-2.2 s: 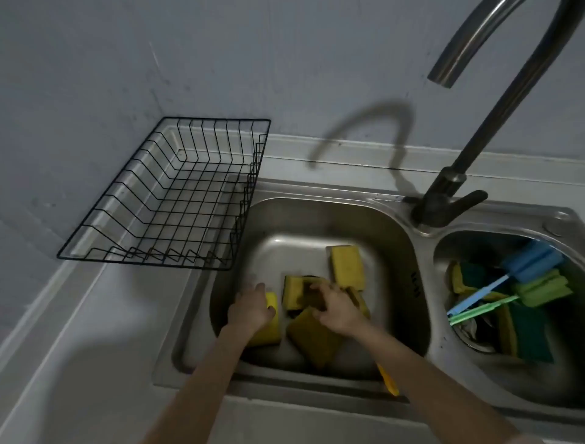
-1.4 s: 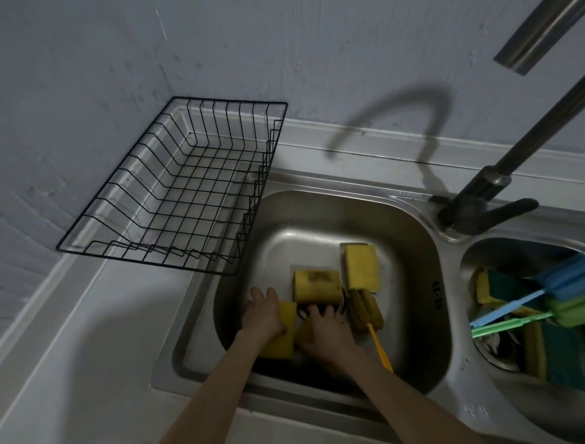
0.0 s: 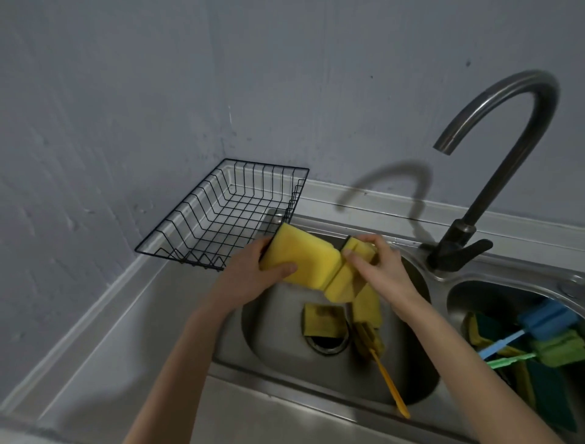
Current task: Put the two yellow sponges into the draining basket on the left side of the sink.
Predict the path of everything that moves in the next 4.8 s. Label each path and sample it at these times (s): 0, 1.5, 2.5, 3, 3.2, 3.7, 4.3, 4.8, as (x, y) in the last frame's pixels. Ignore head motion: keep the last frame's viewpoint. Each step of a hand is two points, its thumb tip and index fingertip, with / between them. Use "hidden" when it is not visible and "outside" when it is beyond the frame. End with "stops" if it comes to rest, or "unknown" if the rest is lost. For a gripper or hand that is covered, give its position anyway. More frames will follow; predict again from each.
yellow sponge with green scouring pad: (301, 257) (215, 213) (227, 197) (242, 205) (240, 208) (240, 213) (240, 212) (227, 209)
yellow sponge with green scouring pad: (351, 270) (238, 188) (245, 187) stops
left hand: (295, 262)/(278, 236) (205, 213)/(196, 201) (218, 198)/(209, 176) (224, 208)/(229, 187) (230, 208)/(232, 189) (217, 215)/(223, 195) (225, 210)/(218, 195) (259, 187)/(261, 177)
right hand: (342, 250)/(350, 235) (243, 189)/(251, 179) (251, 181)/(256, 183) (252, 195)/(256, 196) (249, 203)/(254, 200) (242, 209)/(255, 197) (245, 204)/(257, 192) (285, 196)/(286, 181)

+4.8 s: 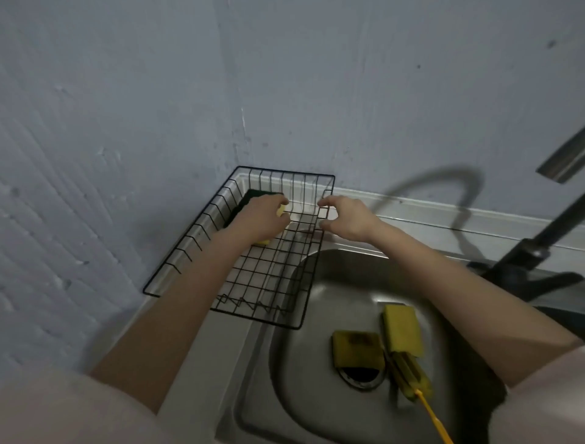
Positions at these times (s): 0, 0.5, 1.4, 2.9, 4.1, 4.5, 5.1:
yellow sponge with green scouring pad: (357, 351) (357, 351) (362, 348) (384, 268) (211, 240) (210, 240) (208, 247)
yellow sponge with green scouring pad: (401, 330) (401, 330) (401, 320) (422, 247) (262, 230) (245, 247) (242, 246)
left hand: (288, 211)/(288, 196) (394, 266)/(391, 256) (376, 364)/(365, 328) (396, 272)/(365, 235) (206, 236)/(186, 212) (201, 234)/(189, 215) (199, 240)/(189, 224)
right hand: (318, 219)/(317, 199) (415, 269)/(407, 249) (388, 329)/(403, 307) (417, 257)/(439, 222) (247, 230)/(266, 180) (226, 256)/(232, 204) (236, 263)/(235, 214)

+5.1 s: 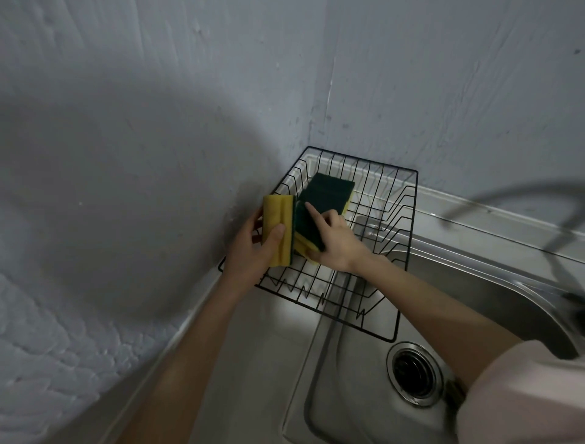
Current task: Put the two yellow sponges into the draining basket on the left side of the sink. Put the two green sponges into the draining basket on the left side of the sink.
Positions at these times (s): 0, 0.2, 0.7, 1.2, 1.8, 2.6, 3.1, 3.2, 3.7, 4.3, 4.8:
yellow sponge with green scouring pad: (279, 230) (278, 228) (280, 230) (282, 220) (297, 264) (299, 266) (288, 261) stops
left hand: (282, 223)/(268, 203) (280, 221)/(266, 203) (281, 224)/(267, 203) (284, 214)/(257, 185) (278, 265)/(276, 245) (287, 252)/(284, 250) (379, 262)/(377, 234) (413, 275)/(410, 246) outside outside outside
right hand: (304, 250)/(308, 198) (308, 251)/(308, 205) (301, 244)/(300, 211) (295, 232)/(300, 204) (299, 281)/(292, 240) (312, 255)/(306, 224) (400, 276)/(405, 227) (426, 294)/(432, 242) outside outside outside

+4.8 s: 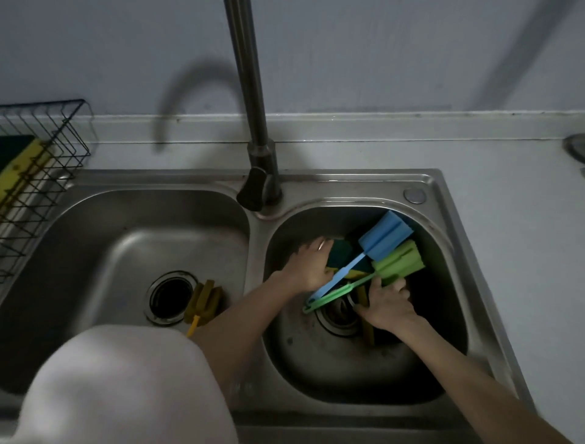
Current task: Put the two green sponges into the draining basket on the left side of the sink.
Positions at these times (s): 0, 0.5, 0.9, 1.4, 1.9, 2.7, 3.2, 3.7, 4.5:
green-topped yellow sponge: (340, 257) (346, 260) (334, 264) (320, 255) (222, 251) outside outside outside outside
green-topped yellow sponge: (377, 320) (378, 317) (380, 318) (363, 300) (282, 284) outside outside outside outside
left hand: (332, 270)/(331, 237) (334, 271)/(340, 237) (331, 279)/(315, 250) (312, 268)/(292, 236) (213, 267)/(189, 227) outside outside outside outside
right hand: (353, 303)/(376, 278) (355, 304)/(371, 282) (354, 305)/(371, 281) (337, 288)/(367, 261) (260, 281)/(300, 242) outside outside outside outside

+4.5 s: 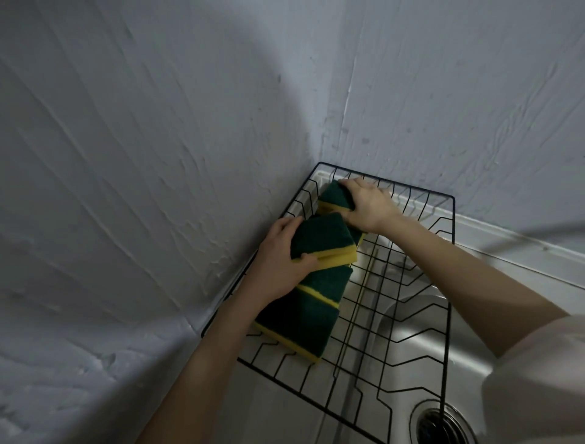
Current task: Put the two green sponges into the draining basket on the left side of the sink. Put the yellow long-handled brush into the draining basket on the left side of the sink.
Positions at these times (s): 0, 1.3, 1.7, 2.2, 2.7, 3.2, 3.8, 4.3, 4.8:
green-topped yellow sponge: (324, 242) (337, 233) stops
left hand: (311, 251)/(303, 211) (318, 233)/(326, 200) (318, 242)/(327, 201) (353, 247)/(350, 205) (517, 375)/(508, 320) outside outside outside outside
right hand: (330, 211)/(337, 178) (356, 217)/(368, 198) (354, 220)/(372, 196) (392, 251)/(408, 210) (532, 381)/(530, 326) outside outside outside outside

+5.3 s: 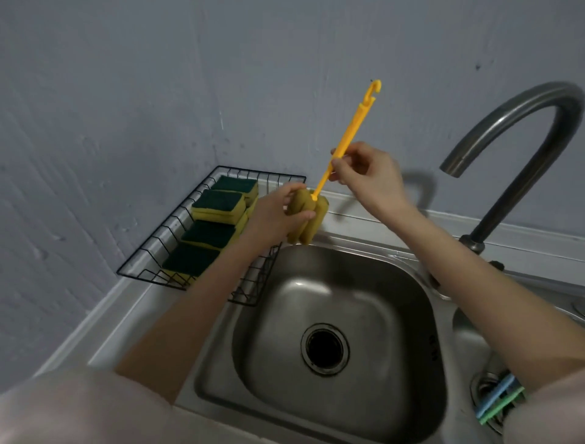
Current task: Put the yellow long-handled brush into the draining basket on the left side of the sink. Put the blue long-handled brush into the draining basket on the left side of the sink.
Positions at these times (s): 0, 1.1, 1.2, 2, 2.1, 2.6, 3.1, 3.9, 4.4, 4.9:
yellow long-handled brush: (333, 165) (307, 189) (307, 189) (295, 192) stops
blue long-handled brush: (496, 394) (496, 394) (496, 394) (496, 394) (496, 394) (496, 394) (496, 394) (581, 358) outside outside
left hand: (310, 211)/(304, 184) (283, 201)/(282, 183) (284, 197)/(283, 182) (320, 225)/(324, 214) (331, 244)/(336, 234) (438, 325)/(437, 315) (516, 366)/(504, 367) (504, 385)/(495, 380) (515, 380)/(505, 369) (494, 345)/(491, 336)
right hand: (331, 158)/(327, 154) (306, 184)/(306, 182) (306, 187)/(307, 184) (353, 253)/(355, 232) (367, 266)/(369, 243) (482, 338)/(470, 315) (540, 367)/(526, 350) (537, 358)/(513, 327) (555, 361)/(531, 323) (550, 357)/(533, 318)

